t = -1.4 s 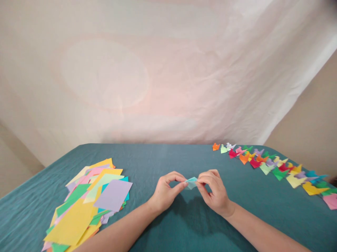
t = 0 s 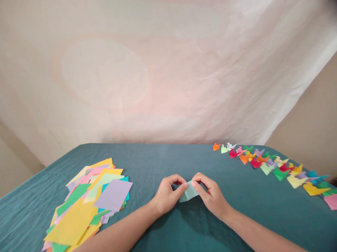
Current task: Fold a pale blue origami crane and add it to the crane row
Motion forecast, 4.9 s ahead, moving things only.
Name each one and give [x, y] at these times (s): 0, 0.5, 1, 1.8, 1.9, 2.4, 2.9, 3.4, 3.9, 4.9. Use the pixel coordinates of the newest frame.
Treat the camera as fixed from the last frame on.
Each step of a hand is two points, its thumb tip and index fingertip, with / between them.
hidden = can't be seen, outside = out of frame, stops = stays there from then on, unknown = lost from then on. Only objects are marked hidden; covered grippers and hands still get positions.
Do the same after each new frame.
pale blue folded origami paper: [189, 192] [187, 187] [188, 189] [184, 185] [184, 185] [185, 184] [190, 175] [190, 174] [189, 177] [187, 175]
left hand: [188, 183]/[187, 189] [186, 181]/[186, 186] [188, 183]/[187, 189] [184, 178]/[183, 184] [183, 178]/[182, 183] [184, 178]/[183, 183] [181, 177]/[184, 173] [183, 180]/[188, 172] [186, 184]/[192, 175] [187, 187]/[193, 181]
right hand: [194, 183]/[194, 190] [190, 185]/[193, 192] [191, 185]/[195, 193] [191, 181]/[191, 188] [191, 180]/[190, 188] [192, 178]/[191, 187] [195, 173]/[193, 175] [196, 175]/[194, 179] [192, 178]/[192, 183] [192, 182]/[186, 182]

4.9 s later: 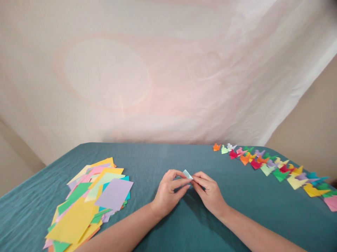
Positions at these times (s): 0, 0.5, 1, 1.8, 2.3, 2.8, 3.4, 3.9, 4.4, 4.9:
pale blue folded origami paper: [188, 175] [187, 178] [188, 179] [189, 181] [190, 186] stops
left hand: [188, 186]/[194, 181] [188, 186]/[191, 183] [188, 185]/[190, 183] [187, 184]/[185, 188] [187, 184]/[186, 189] [188, 186]/[187, 192] [185, 188]/[187, 181] [186, 188]/[191, 187] [186, 193]/[192, 190] [184, 195]/[194, 191]
right hand: [193, 182]/[186, 182] [192, 185]/[184, 183] [193, 184]/[185, 182] [193, 179]/[193, 186] [191, 180]/[192, 188] [191, 179]/[190, 185] [189, 178]/[189, 181] stops

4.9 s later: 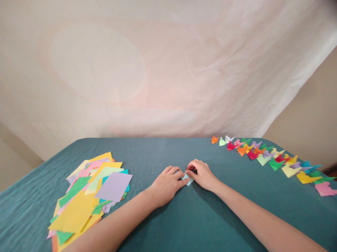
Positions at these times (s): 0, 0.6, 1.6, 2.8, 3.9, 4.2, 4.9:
left hand: [182, 186]/[191, 181] [180, 193]/[191, 186] [181, 193]/[191, 186] [182, 191]/[186, 186] [181, 188]/[189, 181] [182, 187]/[189, 181] [184, 183]/[185, 184]
right hand: [186, 171]/[188, 171] [188, 171]/[188, 172] [189, 175]/[188, 171] [193, 179]/[186, 171] [195, 180]/[188, 174] [194, 179]/[189, 179] [192, 181]/[191, 184]

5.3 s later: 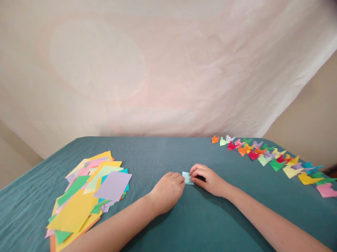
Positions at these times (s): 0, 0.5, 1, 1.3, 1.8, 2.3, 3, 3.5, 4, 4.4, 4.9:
right hand: [192, 180]/[193, 182] [191, 177]/[192, 180] [191, 176]/[192, 180] [191, 176]/[192, 179] [190, 175]/[193, 180] [190, 176]/[193, 179] [198, 175]/[191, 176] [199, 185]/[189, 183] [196, 184]/[192, 186] stops

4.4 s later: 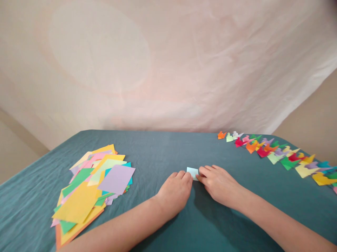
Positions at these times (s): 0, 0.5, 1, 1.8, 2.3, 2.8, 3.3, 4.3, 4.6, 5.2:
left hand: [187, 188]/[191, 183] [187, 187]/[192, 181] [187, 187]/[188, 182] [180, 174]/[193, 166] [183, 174]/[194, 168] [186, 178]/[190, 179] [188, 180]/[189, 183] [189, 176]/[191, 179] [190, 175]/[192, 178] [189, 176]/[194, 175]
right hand: [202, 180]/[201, 182] [200, 178]/[197, 180] [200, 178]/[198, 181] [201, 178]/[199, 180] [196, 180]/[194, 178] [193, 184]/[192, 176] [194, 181]/[192, 181] [198, 179]/[193, 178] [197, 176]/[194, 180] [195, 178]/[194, 178]

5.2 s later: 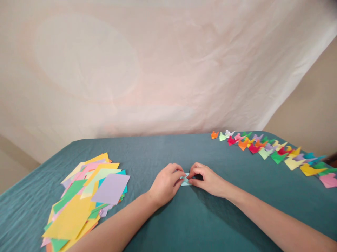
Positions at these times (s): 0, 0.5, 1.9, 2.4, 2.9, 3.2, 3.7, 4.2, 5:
left hand: [184, 179]/[188, 178] [187, 189]/[189, 178] [185, 195]/[187, 180] stops
right hand: [190, 181]/[189, 181] [190, 181]/[188, 180] [195, 188]/[187, 185] [195, 189]/[187, 186] [194, 189]/[186, 185] [194, 189]/[187, 186] [196, 189]/[188, 185] stops

